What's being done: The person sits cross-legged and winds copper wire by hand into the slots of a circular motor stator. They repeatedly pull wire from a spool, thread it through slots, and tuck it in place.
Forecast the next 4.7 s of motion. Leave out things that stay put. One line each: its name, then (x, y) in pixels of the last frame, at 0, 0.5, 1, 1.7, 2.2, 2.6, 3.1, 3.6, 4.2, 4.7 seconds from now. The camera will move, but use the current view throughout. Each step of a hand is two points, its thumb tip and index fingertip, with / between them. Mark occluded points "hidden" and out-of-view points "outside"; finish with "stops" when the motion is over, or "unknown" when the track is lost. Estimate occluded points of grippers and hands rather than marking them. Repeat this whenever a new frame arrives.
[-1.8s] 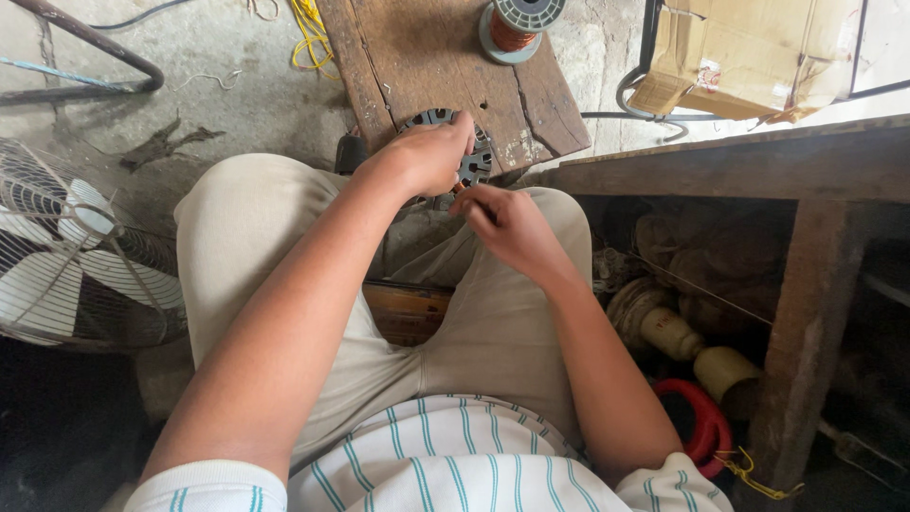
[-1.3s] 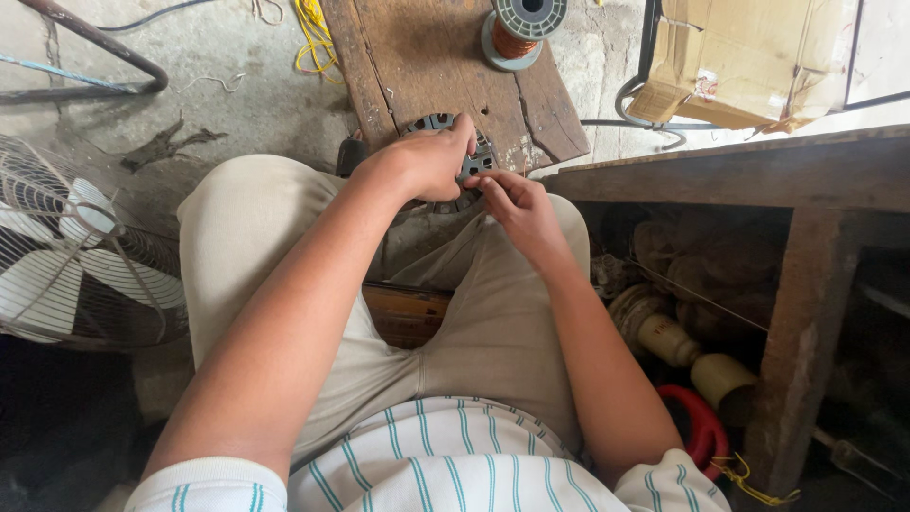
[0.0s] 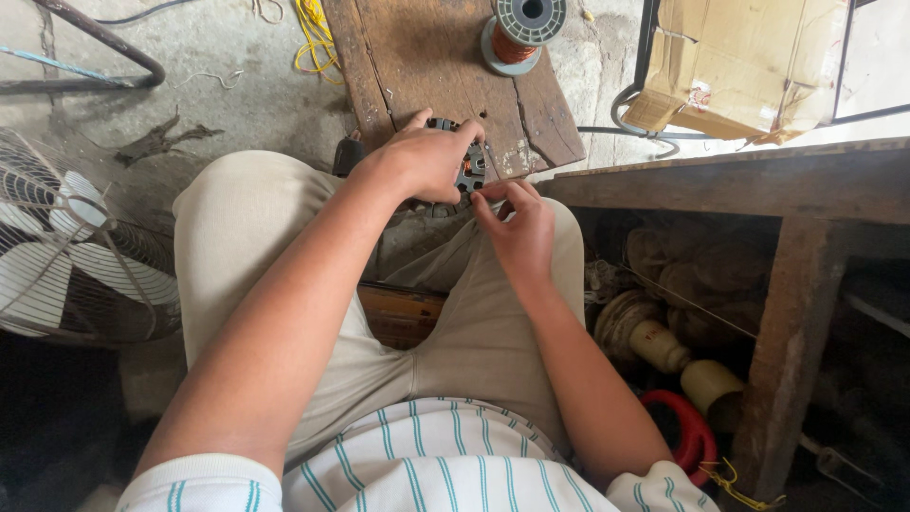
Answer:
thin copper wire strand: (489, 174) (483, 190) (477, 200) (460, 214) (453, 223) (465, 180) (487, 175) (492, 168) (484, 205) (477, 202)
left hand: (448, 196)/(476, 133) (442, 183)/(477, 131) (440, 180)/(478, 136) (443, 177)/(482, 145) (440, 178)/(481, 146) (452, 186)/(479, 145) (448, 200)/(480, 146) (448, 199)/(482, 142) (454, 189)/(479, 141) (449, 184)/(479, 140)
right hand: (475, 197)/(482, 192) (483, 203)/(491, 200) (478, 208)/(481, 202) (445, 239)/(442, 231) (457, 234)/(451, 231) (467, 193)/(456, 196) (486, 188)/(470, 189) (494, 179)/(475, 189) (482, 216)/(492, 220) (457, 229)/(458, 229)

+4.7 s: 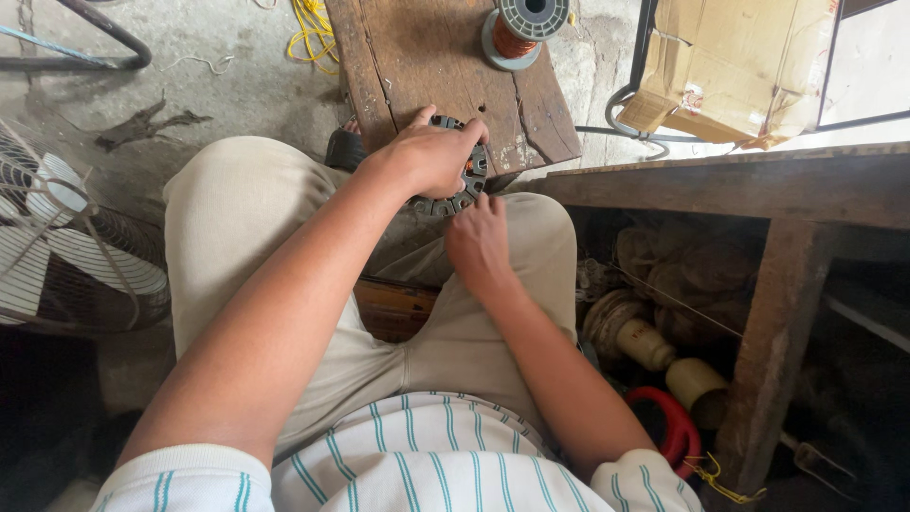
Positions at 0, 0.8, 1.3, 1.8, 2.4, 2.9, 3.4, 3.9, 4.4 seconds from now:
thin copper wire strand: (475, 199) (467, 203) (473, 182) (524, 141) hidden hidden hidden (624, 131) hidden
left hand: (448, 181)/(480, 137) (452, 184)/(482, 137) (451, 191)/(481, 138) (454, 190)/(479, 137) (465, 178)/(478, 142) (466, 176)/(479, 142) (464, 196)/(477, 144) stops
right hand: (454, 226)/(456, 226) (470, 225)/(470, 221) (480, 188)/(465, 189) (528, 151)/(528, 139) outside (641, 68)/(608, 120) unknown

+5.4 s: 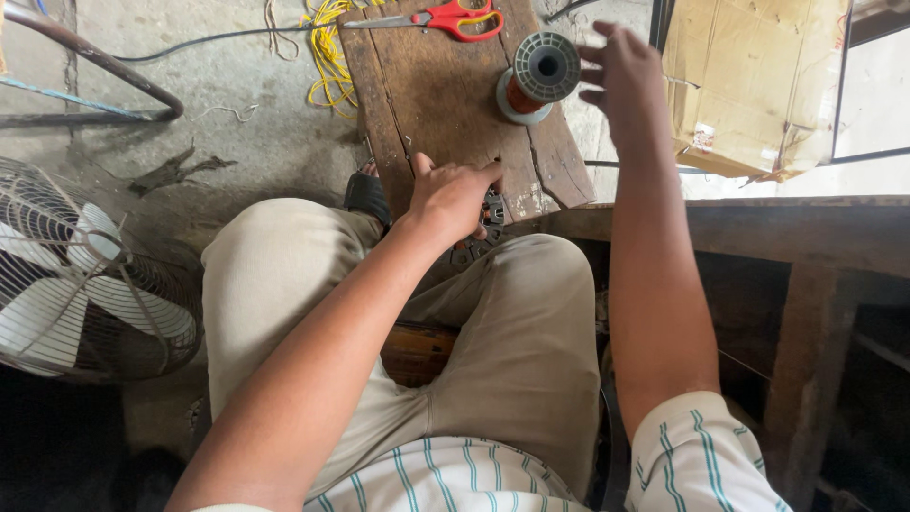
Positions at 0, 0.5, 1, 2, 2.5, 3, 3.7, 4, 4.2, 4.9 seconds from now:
left hand: (482, 234)/(496, 184) (485, 192)/(496, 188) (483, 219)/(494, 187) (483, 238)/(495, 189) (475, 229)/(494, 182) (478, 237)/(494, 189) (480, 227)/(493, 186) (482, 239)/(493, 190) stops
right hand: (615, 31)/(591, 26) outside unknown

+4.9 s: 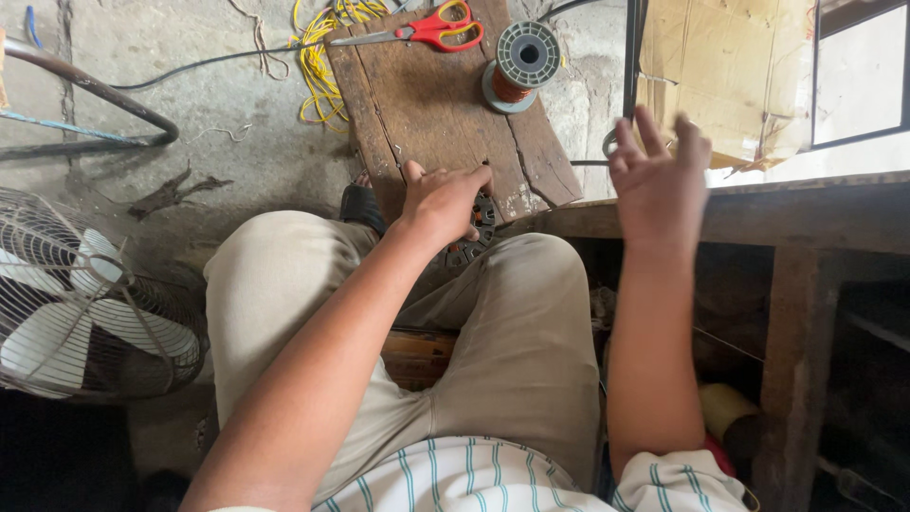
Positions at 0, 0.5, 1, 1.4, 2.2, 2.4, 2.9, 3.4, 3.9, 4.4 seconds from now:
thin copper wire strand: hidden (492, 145) (512, 119) (557, 78) hidden hidden hidden hidden (536, 83) hidden
left hand: (473, 235)/(485, 189) (471, 238)/(481, 190) (472, 239)/(483, 191) (473, 237)/(484, 189) (474, 211)/(483, 190) (474, 211)/(483, 190) (474, 240)/(482, 191) (474, 237)/(483, 190) (474, 235)/(484, 188) (475, 209)/(485, 190)
right hand: (681, 118)/(694, 123) (499, 146)/(499, 127) (515, 119)/(538, 94) (566, 64)/(561, 60) outside (525, 17)/(511, 15) (722, 95)/(713, 83) (634, 110)/(654, 100) (542, 73)/(544, 75) (499, 52)/(483, 58)

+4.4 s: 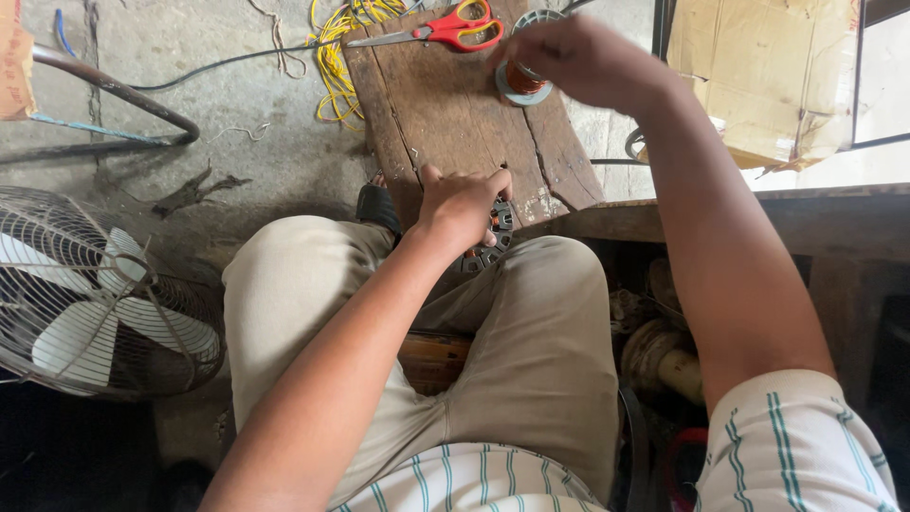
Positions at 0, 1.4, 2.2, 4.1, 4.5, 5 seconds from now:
thin copper wire strand: hidden (556, 85) (590, 213) hidden hidden (517, 202)
left hand: (493, 213)/(503, 193) (490, 236)/(505, 189) (493, 213)/(503, 187) (493, 213)/(505, 193) (489, 241)/(501, 193) (493, 241)/(515, 186)
right hand: (524, 51)/(506, 56) (561, 85)/(573, 61) (546, 102)/(543, 97) outside (708, 81)/(710, 71) (534, 233)/(527, 203)

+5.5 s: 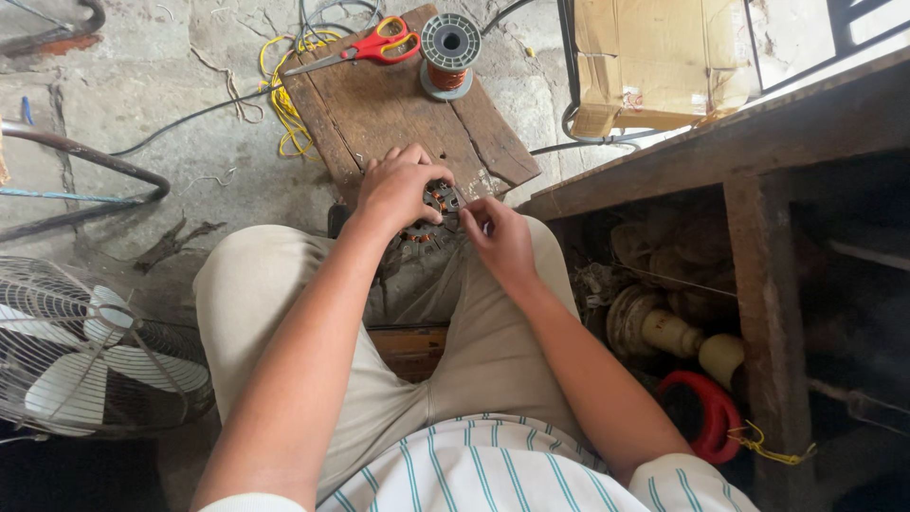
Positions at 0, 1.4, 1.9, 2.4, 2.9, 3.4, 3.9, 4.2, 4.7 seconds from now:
thin copper wire strand: (461, 205) (459, 230) (455, 228) (448, 245) (449, 238) (445, 219) (440, 222) (442, 217) (427, 239)
right hand: (462, 214)/(468, 211) (461, 243)/(471, 239) (454, 240)/(458, 239) (456, 265)/(445, 259) (457, 249)/(451, 251) (451, 219)/(436, 227) (444, 222)/(431, 228) (450, 219)/(434, 225) (434, 244)/(420, 254)

